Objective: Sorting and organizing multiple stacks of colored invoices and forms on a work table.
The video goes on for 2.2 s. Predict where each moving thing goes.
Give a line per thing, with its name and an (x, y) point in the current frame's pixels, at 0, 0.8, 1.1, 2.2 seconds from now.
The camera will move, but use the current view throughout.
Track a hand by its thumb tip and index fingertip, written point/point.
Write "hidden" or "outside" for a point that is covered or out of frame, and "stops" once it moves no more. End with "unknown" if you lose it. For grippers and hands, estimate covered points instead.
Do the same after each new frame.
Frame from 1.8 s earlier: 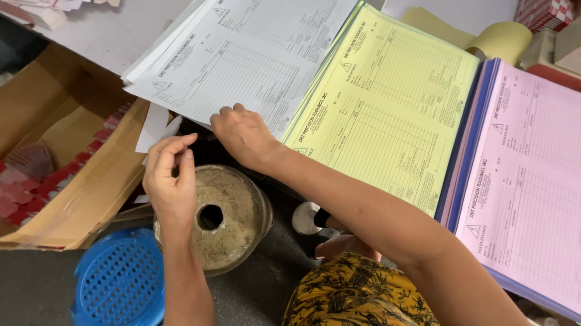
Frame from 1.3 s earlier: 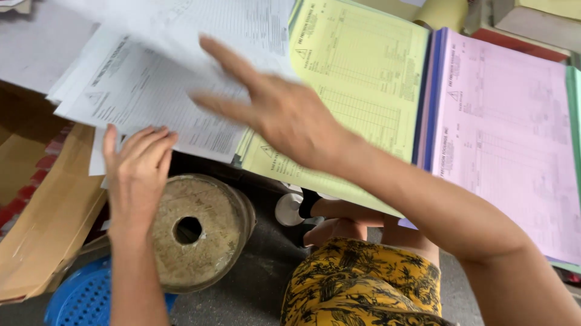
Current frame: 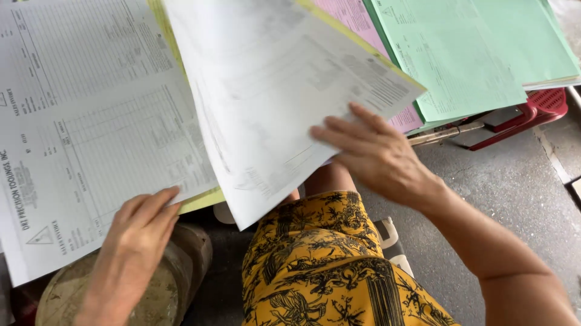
bundle of collated multicolored forms: (286, 100) (338, 64) (508, 26) (437, 34)
white and yellow invoice pair: (91, 127) (136, 97) (259, 79) (333, 67)
left hand: (178, 224)/(176, 202) (99, 200)/(94, 195) (252, 145)/(262, 117) (326, 155)/(339, 140)
right hand: (335, 155)/(339, 162) (393, 115)/(392, 97) (527, 47)/(526, 38) (395, 74)/(375, 64)

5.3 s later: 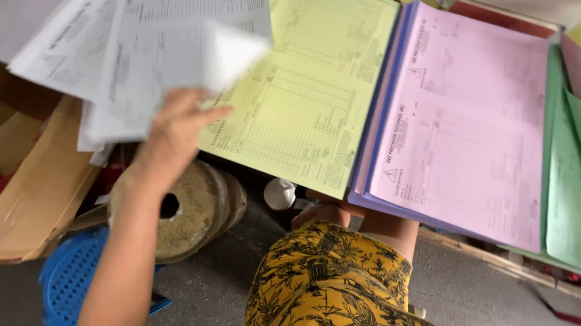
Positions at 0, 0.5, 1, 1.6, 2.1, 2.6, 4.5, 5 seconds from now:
bundle of collated multicolored forms: hidden outside outside (476, 127) (431, 97) hidden outside (572, 102)
white and yellow invoice pair: (177, 59) (249, 65) (326, 56) (362, 103) hidden hidden hidden hidden
left hand: (204, 112)/(226, 100) (249, 161)/(250, 153) (296, 110)/(301, 89) (403, 190)/(415, 182) (452, 152)/(499, 148) (420, 207)/(415, 168) (544, 44)/(548, 9) outside

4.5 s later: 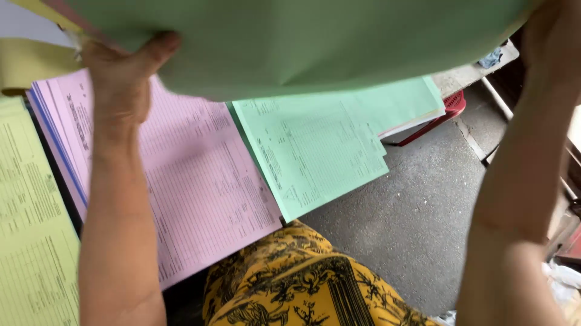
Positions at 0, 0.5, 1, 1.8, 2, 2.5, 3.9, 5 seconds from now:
bundle of collated multicolored forms: (318, 45) (255, 71) (244, 53) (367, 88) (369, 83) (373, 66) (385, 69) (388, 69)
pink invoice sheet: (186, 177) (186, 177) (186, 177) (186, 177) (186, 177) (186, 177) (267, 105) (160, 124)
left hand: (177, 48)/(153, 13) outside unknown
right hand: (494, 40)/(503, 12) (421, 35)/(425, 20) (373, 63)/(383, 46) (417, 120)/(419, 114) (411, 125)/(414, 123) (411, 109)/(417, 107) (393, 116)/(389, 113) (399, 115)/(394, 114)

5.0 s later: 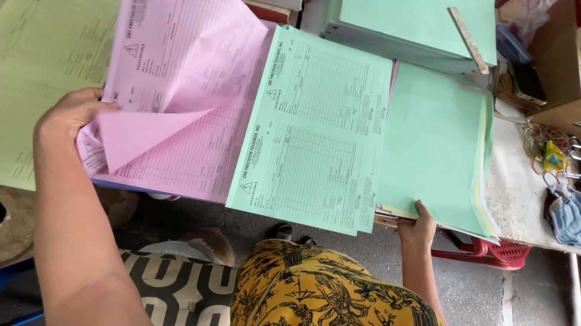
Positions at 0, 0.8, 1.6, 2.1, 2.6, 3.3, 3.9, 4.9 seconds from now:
bundle of collated multicolored forms: (436, 149) (435, 155) (434, 165) (445, 167) (455, 184) (475, 200) (473, 210) (530, 195)
pink invoice sheet: (177, 81) (178, 103) (219, 119) (219, 119) (219, 119) (219, 119) (219, 119) hidden
left hand: (117, 107)/(113, 98) (110, 110)/(116, 86) (341, 204)/(349, 205) outside outside/(479, 325) (414, 155)/(407, 149) (451, 185)/(446, 168) (443, 159)/(435, 144)
right hand: (420, 202)/(417, 199) (420, 207)/(420, 203) (439, 222)/(446, 219) (476, 240)/(476, 231) (544, 242)/(536, 231) (546, 225)/(544, 214) (530, 230)/(543, 218) outside

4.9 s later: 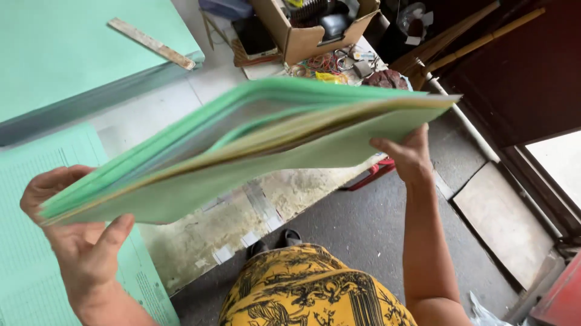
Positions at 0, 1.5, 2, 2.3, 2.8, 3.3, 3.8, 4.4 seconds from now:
bundle of collated multicolored forms: (250, 149) (267, 187) (247, 166) (226, 123) (250, 146) (243, 144) (220, 138) (251, 165)
left hand: (131, 183)/(103, 176) (213, 192)/(206, 157) (151, 181)/(160, 184) (96, 233)/(104, 238) (111, 190)/(95, 154) (124, 172)/(94, 158) (116, 163)/(98, 153) (207, 196)/(219, 183)
right hand: (373, 131)/(385, 108) (319, 155)/(313, 119) (339, 121)/(336, 117) (372, 126)/(368, 115) (366, 114)/(387, 76) (365, 113)/(374, 90) (340, 133)/(337, 119) (306, 217)/(306, 204)

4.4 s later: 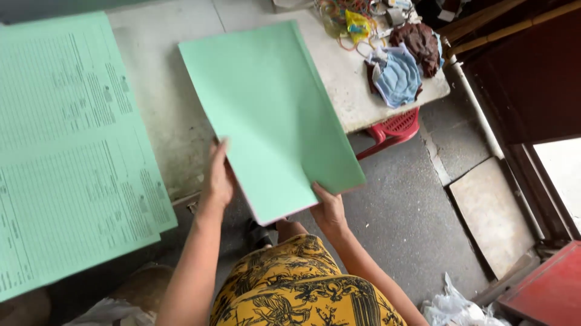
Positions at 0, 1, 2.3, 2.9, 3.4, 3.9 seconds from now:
bundle of collated multicolored forms: (270, 122) (286, 151) (292, 15) (239, 36) (221, 112) (258, 124)
left hand: (222, 143)/(234, 135) (256, 134)/(252, 118) (184, 45)/(178, 21) (171, 73)/(147, 69) (230, 151)/(236, 145) (211, 184)/(217, 170)
right hand: (315, 185)/(317, 174) (295, 128)/(299, 102) (351, 58)/(347, 46) (314, 44)/(325, 17) (257, 77)/(245, 52) (347, 110)/(346, 90)

